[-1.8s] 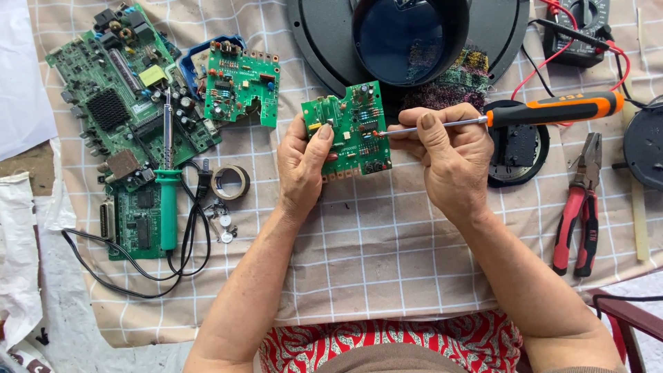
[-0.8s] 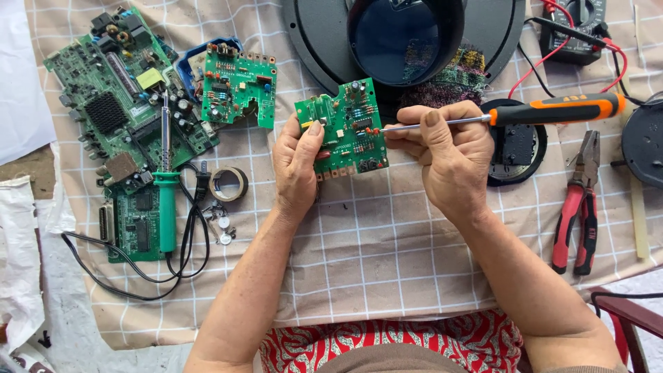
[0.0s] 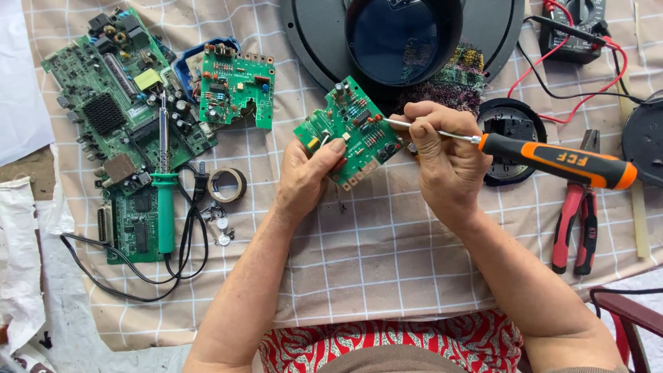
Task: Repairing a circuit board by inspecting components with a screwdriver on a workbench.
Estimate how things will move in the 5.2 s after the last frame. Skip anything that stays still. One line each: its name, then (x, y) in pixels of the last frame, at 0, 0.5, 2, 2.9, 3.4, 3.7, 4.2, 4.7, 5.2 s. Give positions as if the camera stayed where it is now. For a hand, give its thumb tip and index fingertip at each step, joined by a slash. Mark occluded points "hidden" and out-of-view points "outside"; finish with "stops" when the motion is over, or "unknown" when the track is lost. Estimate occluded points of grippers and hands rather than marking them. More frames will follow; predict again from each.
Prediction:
orange and black screwdriver: (499, 147) (507, 124) (503, 121) (489, 170) (503, 150) (509, 143) (506, 144) (504, 120) (518, 120)
left hand: (347, 137)/(347, 124) (363, 148)/(357, 123) (359, 150)/(356, 127) (355, 153)/(351, 132) (361, 156)/(351, 127) (359, 158)/(351, 135) (365, 156)/(357, 133) (366, 150)/(361, 129) (355, 143)/(353, 125)
right hand: (418, 121)/(418, 127) (434, 110)/(429, 117) (431, 109)/(427, 120) (411, 134)/(415, 134) (421, 125)/(422, 129) (429, 122)/(425, 127) (421, 123)/(420, 130) (423, 116)/(422, 122) (434, 107)/(430, 114)

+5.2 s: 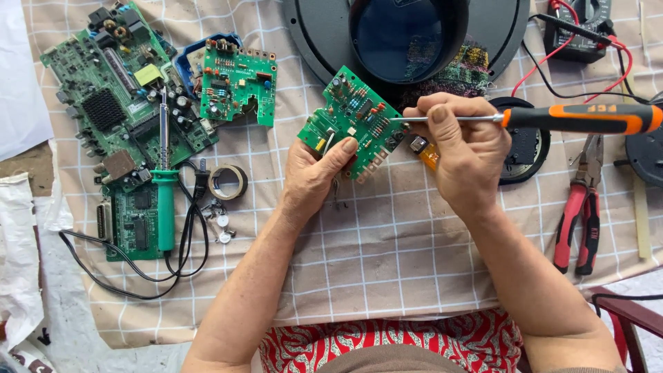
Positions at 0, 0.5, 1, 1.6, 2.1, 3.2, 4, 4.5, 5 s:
small green circuit board with yellow component: (352, 124) (352, 124) (352, 126) (347, 125) (346, 125) (339, 121) stops
orange and black screwdriver: (520, 118) (508, 144) (503, 116) (515, 117) (500, 113) (522, 130) (500, 177) (508, 123) (512, 151)
left hand: (356, 140)/(354, 122) (360, 144)/(353, 121) (361, 145)/(354, 125) (354, 137)/(349, 119) (358, 138)/(354, 121) (346, 131)/(340, 108) (341, 136)/(338, 114) (346, 133)/(339, 109) (339, 131)/(336, 111)
right hand: (436, 105)/(431, 112) (420, 120)/(422, 128) (432, 107)/(430, 117) (430, 107)/(431, 118) (423, 112)/(421, 123) (436, 112)/(429, 118) (418, 137)/(420, 138) (445, 110)/(437, 120) (435, 124)/(431, 129)

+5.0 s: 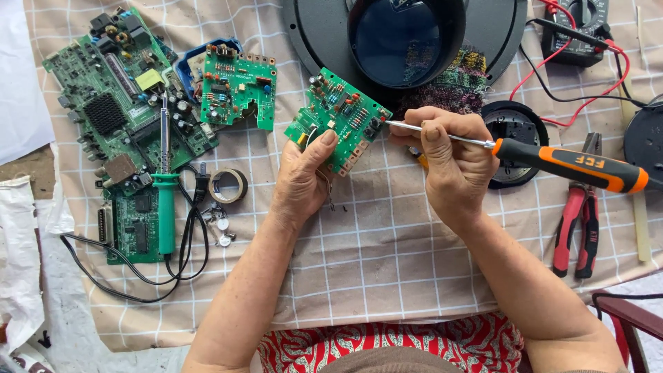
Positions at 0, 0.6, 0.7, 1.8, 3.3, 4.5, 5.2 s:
small green circuit board with yellow component: (338, 122) (339, 123) (340, 123) (341, 122) (347, 123) (356, 139) (349, 137)
orange and black screwdriver: (510, 150) (505, 164) (518, 138) (503, 155) (511, 139) (501, 115) (489, 176)
left hand: (338, 132)/(335, 112) (345, 139)/(336, 111) (346, 138)/(338, 113) (350, 141)/(340, 116) (358, 143)/(349, 117) (353, 140)/(354, 126) (339, 127)/(343, 127)
right hand: (433, 124)/(429, 129) (423, 131)/(422, 137) (432, 120)/(427, 128) (417, 129)/(415, 137) (424, 119)/(421, 125) (417, 116)/(406, 122) (408, 144)/(411, 142)

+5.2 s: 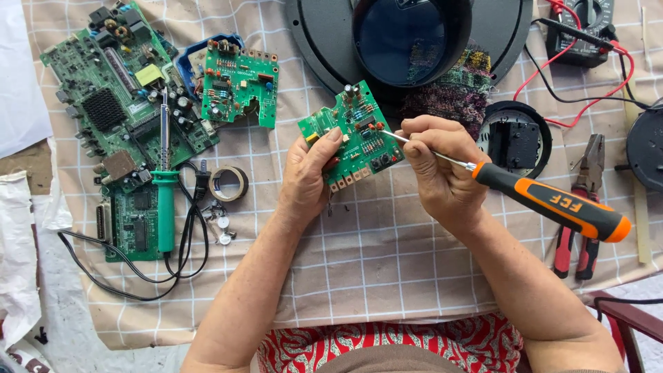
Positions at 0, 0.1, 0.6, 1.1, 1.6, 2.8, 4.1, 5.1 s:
small green circuit board with yellow component: (351, 136) (351, 136) (353, 136) (350, 133) (351, 132) (354, 132) (364, 144) (368, 149)
orange and black screwdriver: (494, 177) (489, 179) (505, 167) (485, 183) (472, 193) (496, 174) (520, 124) (519, 119)
left hand: (341, 125)/(346, 125) (342, 127)/(346, 127) (345, 132)/(348, 126) (342, 126)/(343, 122) (348, 131)/(348, 121) (350, 131)/(348, 122) (348, 136)/(352, 132) (351, 138)/(356, 139)
right hand: (412, 143)/(415, 141) (407, 144)/(411, 141) (416, 140)/(415, 141) (404, 146)/(409, 138) (398, 152)/(404, 140) (415, 140)/(417, 136) (427, 121)/(421, 132) (430, 114)/(424, 123)

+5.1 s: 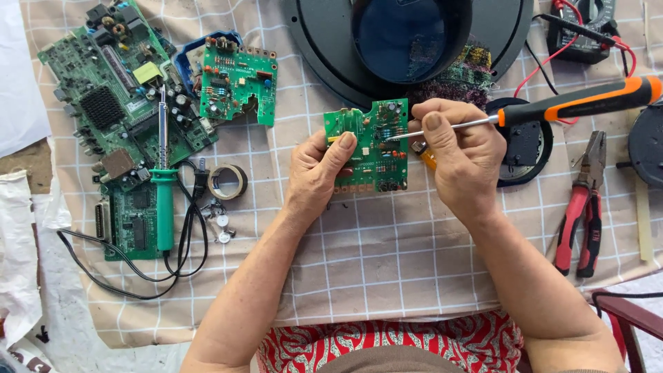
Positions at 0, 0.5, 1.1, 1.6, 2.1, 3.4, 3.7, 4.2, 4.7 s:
small green circuit board with yellow component: (367, 146) (365, 145) (364, 147) (367, 152) (372, 149) (382, 123) (381, 124) (381, 122) (372, 116)
orange and black screwdriver: (518, 115) (516, 122) (524, 119) (534, 109) (510, 101) (514, 140) (520, 141) (519, 140) (540, 114)
left hand: (349, 135)/(355, 137) (345, 135)/(352, 138) (341, 136)/(350, 141) (343, 138)/(352, 142) (338, 139)/(350, 136) (362, 155)/(357, 133) (361, 155)/(357, 135) (362, 153)/(355, 131) (348, 143)/(350, 127)
right hand: (428, 111)/(422, 120) (422, 118)/(420, 128) (433, 107)/(425, 116) (441, 103)/(429, 112) (434, 104)/(425, 119) (421, 122)/(423, 120) (429, 120)/(430, 121) (421, 126)/(425, 128) (450, 102)/(438, 118)

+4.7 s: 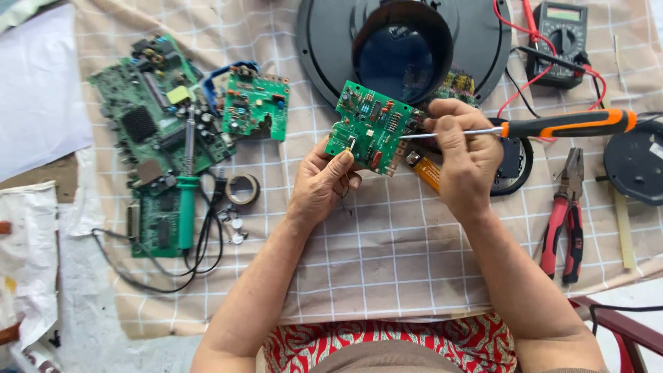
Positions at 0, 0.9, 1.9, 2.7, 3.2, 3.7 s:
small green circuit board with yellow component: (373, 127) (365, 134) (276, 209) (257, 199) (269, 194) (269, 194)
orange and black screwdriver: (517, 128) (524, 145) (479, 145) (388, 178) (368, 183) (368, 183)
left hand: (351, 152)/(353, 137) (336, 154)/(340, 152) (256, 211)/(262, 211) (230, 195)/(225, 180) (228, 194)/(207, 163) (292, 187)/(286, 169)
right hand: (441, 117)/(431, 130) (455, 125)/(441, 139) (421, 187)/(423, 190) (394, 222)/(396, 210) (397, 206)/(401, 183) (475, 189)/(480, 181)

